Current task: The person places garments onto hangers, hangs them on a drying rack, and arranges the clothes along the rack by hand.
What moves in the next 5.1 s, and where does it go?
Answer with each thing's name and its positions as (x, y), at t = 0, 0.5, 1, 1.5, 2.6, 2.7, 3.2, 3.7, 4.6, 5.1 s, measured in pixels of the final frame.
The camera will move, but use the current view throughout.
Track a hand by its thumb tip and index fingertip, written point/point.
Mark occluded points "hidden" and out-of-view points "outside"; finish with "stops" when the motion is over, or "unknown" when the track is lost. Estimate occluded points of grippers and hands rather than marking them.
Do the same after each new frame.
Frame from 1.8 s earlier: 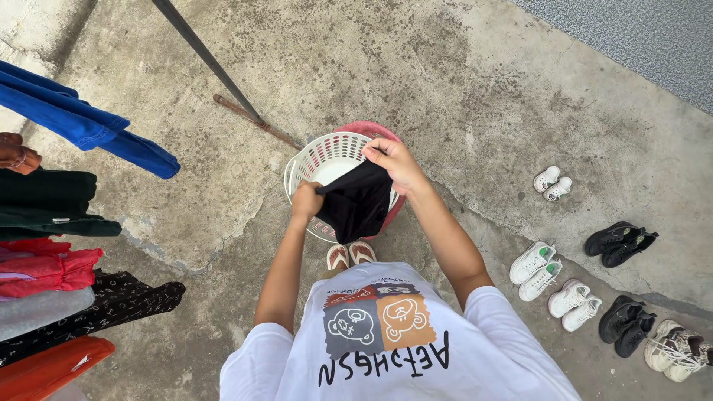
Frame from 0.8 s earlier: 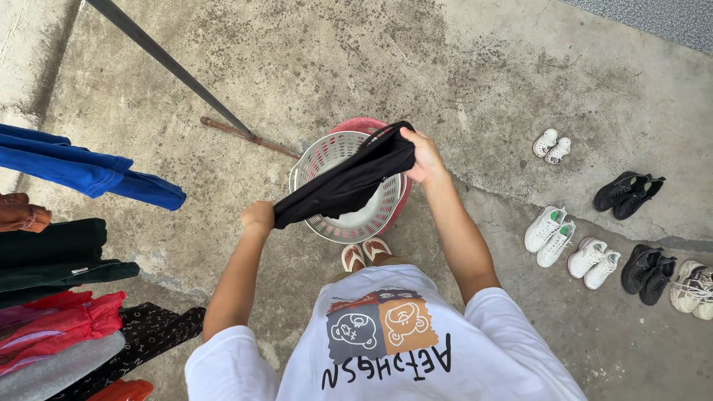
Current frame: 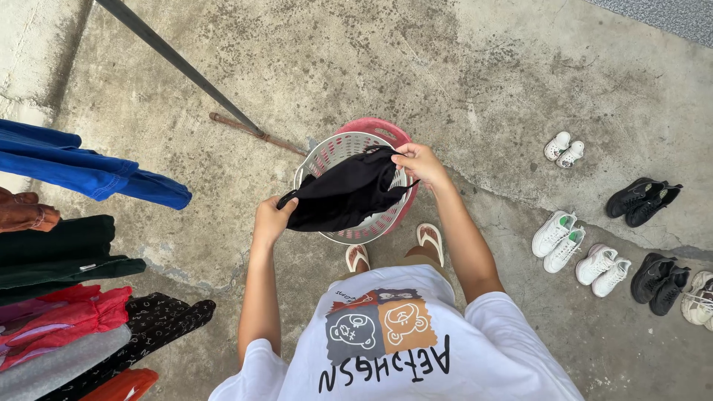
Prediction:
black strappy dress: (345, 194) (344, 139) (338, 120) (341, 140) (357, 158) (354, 159) (372, 164) (365, 155) (349, 181) (290, 161)
left hand: (294, 202)/(287, 213) (353, 122)/(367, 115) (362, 101)/(367, 103) (346, 110)/(354, 99) (341, 164)/(331, 167) (340, 166)/(329, 170) (355, 190)/(343, 201) (364, 180)/(340, 184) (267, 249)/(236, 252) (220, 210)/(181, 209)
right hand: (394, 158)/(393, 156) (378, 109)/(364, 105) (388, 91)/(380, 88) (366, 90)/(347, 93) (327, 106)/(319, 114) (323, 106)/(314, 115) (305, 103)/(297, 114) (307, 99)/(299, 111) (130, 77)/(83, 69) (46, 19)/outside

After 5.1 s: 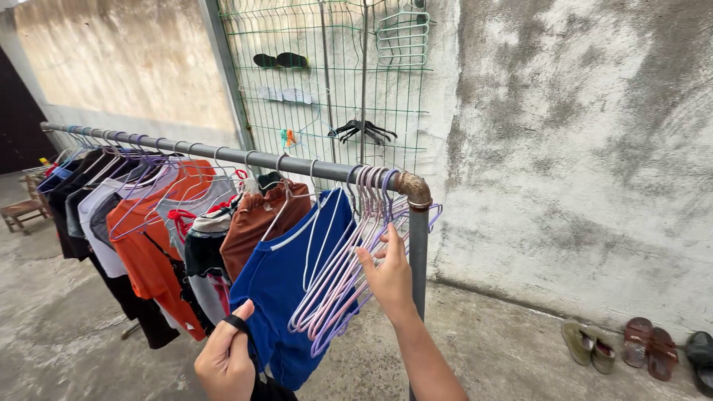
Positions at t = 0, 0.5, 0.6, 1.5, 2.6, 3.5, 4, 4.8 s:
black strappy dress: (267, 390) (281, 375) (283, 374) outside outside outside outside outside
purple wire hanger: (373, 262) (370, 261) (366, 267) (347, 293) outside outside outside outside
left hand: (239, 328)/(244, 304) (258, 303)/(262, 282) (259, 301)/(264, 279) (247, 327)/(250, 302) outside outside outside outside
right hand: (358, 249)/(392, 224) (362, 250)/(370, 231) (365, 246)/(368, 233) (349, 283)/(349, 280) outside/(323, 394) outside outside outside

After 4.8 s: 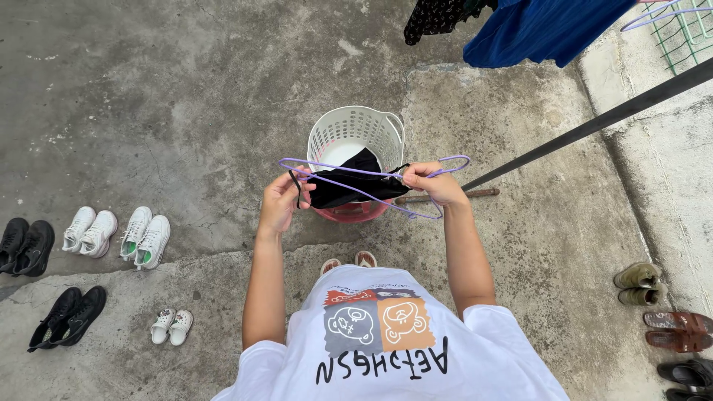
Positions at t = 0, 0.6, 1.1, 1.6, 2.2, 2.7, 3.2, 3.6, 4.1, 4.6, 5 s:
black strappy dress: (356, 182) (356, 181) (357, 182) (358, 182) (356, 181) (352, 182) (357, 185) (366, 171) (376, 170) (391, 168) (389, 177)
purple wire hanger: (377, 182) (339, 200) (316, 183) (315, 161) (322, 161) (330, 166) (369, 163) (422, 162) (446, 188) (412, 155) (432, 156)
left hand: (296, 185)/(300, 169) (344, 197)/(333, 186) (286, 183)/(271, 194) (281, 170)/(267, 186) (287, 163)/(274, 178) (301, 170)/(283, 179) (340, 159)/(317, 122) (356, 213)/(372, 182) (374, 182)/(374, 184) (382, 177)/(398, 160) (384, 199)/(375, 166)
right hand: (406, 177)/(407, 184) (367, 196)/(373, 198) (435, 155)/(429, 143) (422, 170)/(420, 151) (415, 160)/(416, 149) (448, 152)/(449, 146) (376, 164)/(365, 149) (432, 168)/(430, 149) (445, 191)/(439, 186) (397, 167)/(401, 148) (410, 178)/(422, 151)

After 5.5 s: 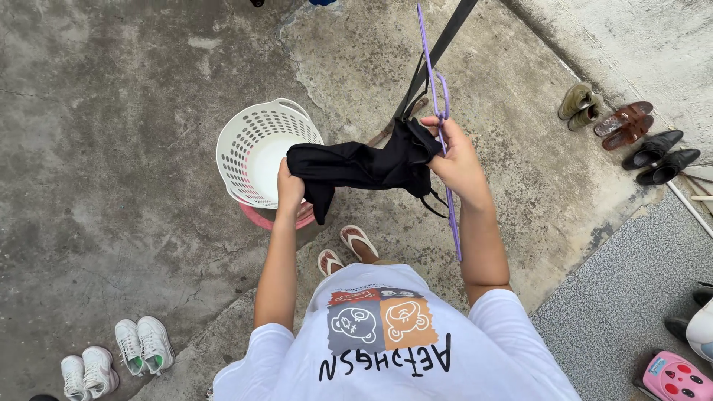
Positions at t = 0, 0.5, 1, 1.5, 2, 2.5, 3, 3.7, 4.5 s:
black strappy dress: (359, 165) (333, 191) (378, 146) (360, 141) (201, 266) (73, 393) outside (120, 138) outside
purple wire hanger: (441, 131) (426, 146) (464, 110) (423, 94) (231, 190) (81, 278) (46, 201) (194, 157) outside
left hand: (301, 160)/(303, 154) (312, 162)/(305, 144) (339, 127)/(335, 99) (314, 141)/(304, 111) (156, 298)/(117, 289) outside outside (61, 99)/(53, 65) outside
right hand: (421, 151)/(423, 123) (432, 142)/(431, 134) (457, 110)/(460, 92) (415, 99)/(414, 82) (234, 178)/(223, 166) (89, 257)/(75, 246) (64, 183)/(49, 166) (222, 149)/(232, 139) (72, 49)/(82, 38)

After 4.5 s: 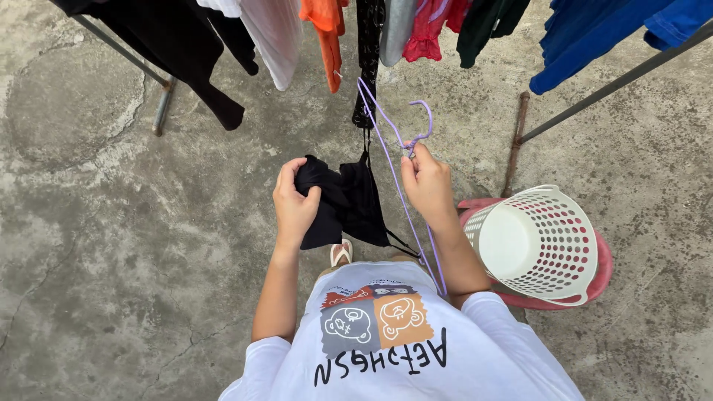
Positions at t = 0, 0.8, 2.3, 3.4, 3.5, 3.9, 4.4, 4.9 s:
black strappy dress: (342, 203) (283, 105) outside outside outside outside (306, 15) outside
purple wire hanger: (401, 169) (302, 43) outside outside stops
left hand: (311, 185)/(303, 161) (249, 70)/(240, 44) outside outside outside outside (295, 37)/(286, 28) (305, 17)/(299, 1)
right hand: (405, 158)/(406, 146) (316, 47)/(321, 43) outside outside outside outside (317, 34)/(318, 29) (328, 20)/(330, 14)

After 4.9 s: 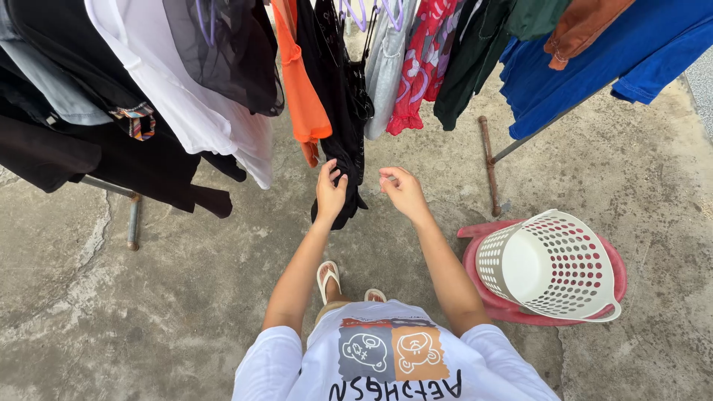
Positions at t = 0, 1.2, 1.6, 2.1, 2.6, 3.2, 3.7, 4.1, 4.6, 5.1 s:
black strappy dress: (338, 134) (286, 85) (293, 105) (302, 93) stops
purple wire hanger: (354, 13) outside outside outside stops
black patterned dress on purple hanger: (359, 89) (310, 107) (308, 92) (333, 99) stops
gray sleeveless top on hanger: (385, 67) (385, 67) (385, 67) (385, 67) (385, 67) (370, 53) (353, 50) (345, 31) stops
red patterned top on hanger: (421, 65) (421, 65) (421, 65) (421, 65) (421, 65) (396, 10) (383, 30) (392, 20) stops
dark green collared top on hanger: (485, 50) (485, 50) (485, 50) (485, 50) (485, 50) (485, 50) (485, 50) (435, 2) outside outside
brown ruffled garment on hanger: (582, 27) (582, 27) (582, 27) (582, 27) (582, 27) (582, 27) (582, 27) (582, 27) outside outside
blue T-shirt on hanger: (602, 67) (602, 67) (602, 67) (602, 67) (602, 67) (602, 67) (602, 67) (602, 67) (602, 67) (526, 63)
left hand: (345, 175)/(335, 158) outside outside outside outside outside outside outside outside outside
right hand: (381, 180)/(380, 171) outside outside outside outside outside outside outside outside outside

